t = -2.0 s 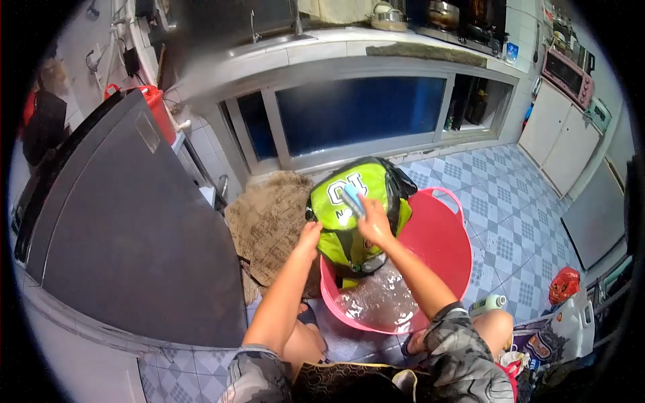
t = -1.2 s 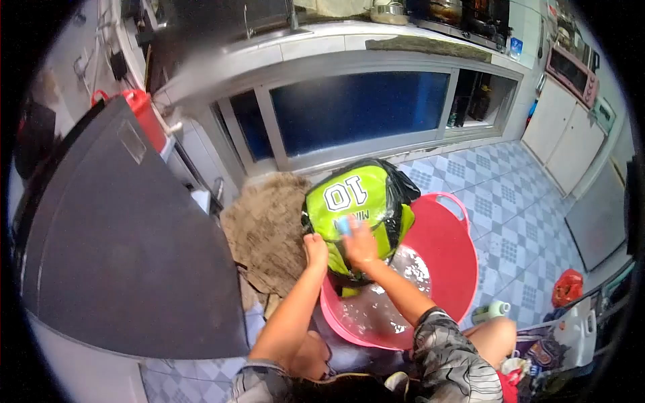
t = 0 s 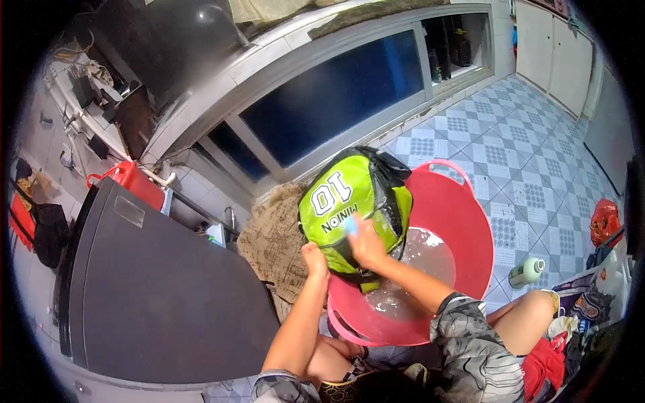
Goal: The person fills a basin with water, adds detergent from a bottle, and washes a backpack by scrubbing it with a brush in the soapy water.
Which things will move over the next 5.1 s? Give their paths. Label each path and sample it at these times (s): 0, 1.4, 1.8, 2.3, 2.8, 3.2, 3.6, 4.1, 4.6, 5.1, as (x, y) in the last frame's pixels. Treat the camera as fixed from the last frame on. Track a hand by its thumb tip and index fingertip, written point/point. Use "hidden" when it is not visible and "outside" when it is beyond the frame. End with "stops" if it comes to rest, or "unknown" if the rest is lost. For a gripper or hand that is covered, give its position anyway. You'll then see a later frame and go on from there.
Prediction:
light blue scrub brush: (352, 226) (313, 240) (315, 246) (317, 236) (312, 230) (332, 215) (318, 236) (340, 242) (315, 237) (317, 236)
left hand: (312, 243)/(319, 243) (299, 244)/(322, 233) (291, 242)/(317, 230) (308, 239)/(333, 233) (338, 242)/(337, 248) (336, 244)/(335, 250) (333, 246)/(337, 247) (333, 248)/(336, 246) stops
right hand: (354, 234)/(361, 213) (319, 252)/(307, 234) (319, 258)/(310, 241) (322, 249)/(314, 229) (317, 236)/(307, 222) (338, 223)/(331, 206) (323, 247)/(313, 230) (343, 254)/(334, 234) (321, 249)/(310, 229) (322, 249)/(308, 230)

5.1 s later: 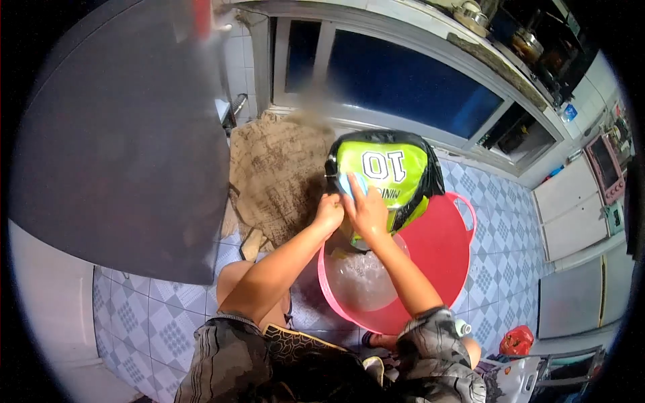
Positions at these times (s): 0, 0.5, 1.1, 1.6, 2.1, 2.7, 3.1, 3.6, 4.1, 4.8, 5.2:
light blue scrub brush: (353, 183) (351, 176) (366, 189) (396, 183) (349, 168) (417, 154) (404, 193) (362, 203) (382, 200) (398, 207) (421, 206)
left hand: (345, 198)/(348, 197) (344, 208)/(348, 203) (348, 206)/(352, 203) (342, 203)/(346, 202) (338, 202)/(342, 200) (335, 201)/(337, 202) (338, 199)/(344, 191) (335, 195)/(341, 188) (336, 198)/(343, 190) (342, 167)/(348, 169) (380, 194)/(386, 196)
right hand: (347, 198)/(351, 172) (346, 192)/(351, 170) (362, 202)/(369, 178) (387, 191)/(399, 173) (344, 185)/(348, 161) (406, 160)/(416, 147) (390, 200)/(403, 185) (352, 214)/(369, 194) (369, 207)/(388, 194) (395, 198)/(404, 196) (408, 209)/(431, 198)

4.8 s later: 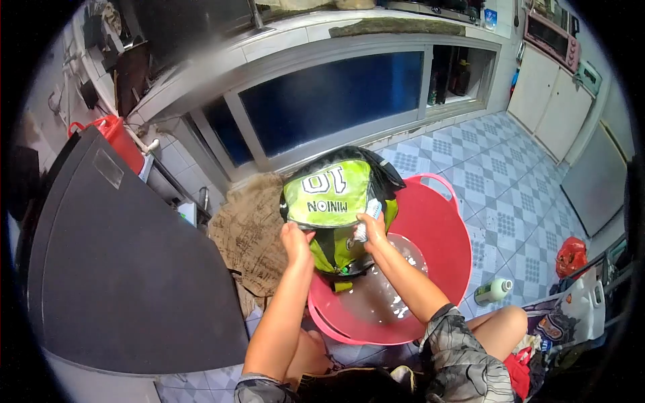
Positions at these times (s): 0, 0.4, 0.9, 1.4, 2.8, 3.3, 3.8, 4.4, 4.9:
light blue scrub brush: (368, 219) (383, 208) (371, 217) (377, 205) (376, 208) (364, 217) (355, 232) (364, 240) (369, 212)
left hand: (291, 218)/(299, 215) (341, 219)/(351, 216) (341, 220)/(358, 216) (348, 220)/(366, 211) (343, 225)/(361, 218) (345, 224)/(363, 216) (339, 215)/(362, 205) (339, 213)/(365, 208) (345, 207)/(360, 201)
right hand: (359, 214)/(370, 205) (372, 219)/(389, 196) (364, 228)/(364, 206) (374, 220)/(370, 195) (372, 225)/(368, 200) (363, 231)/(355, 206) (358, 244)/(349, 219) (367, 255)/(356, 230) (371, 222)/(370, 197)

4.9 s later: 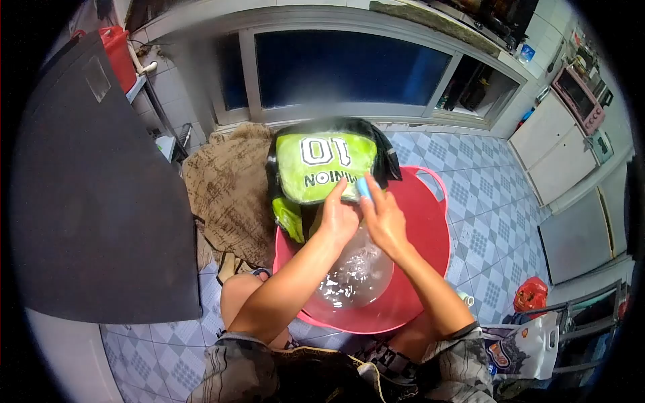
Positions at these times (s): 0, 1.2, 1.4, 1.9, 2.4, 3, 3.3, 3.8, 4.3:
light blue scrub brush: (365, 188) (378, 187) (384, 183) (381, 182) (383, 181) (379, 180) (390, 177) (373, 184) (372, 189)
left hand: (340, 177)/(355, 175) (339, 178)/(358, 175) (358, 194)/(357, 181) (361, 200)/(358, 184) (362, 199)/(359, 182) (342, 183)/(364, 183) (344, 179)/(370, 177) (345, 184)/(370, 182) (342, 184)/(368, 184)
right hand: (364, 200)/(370, 174) (372, 200)/(375, 175) (382, 190)/(389, 167) (372, 193)/(385, 161) (374, 194)/(386, 161) (370, 193)/(375, 167) (380, 191)/(386, 167) (369, 200)/(370, 175) (366, 205)/(368, 179)

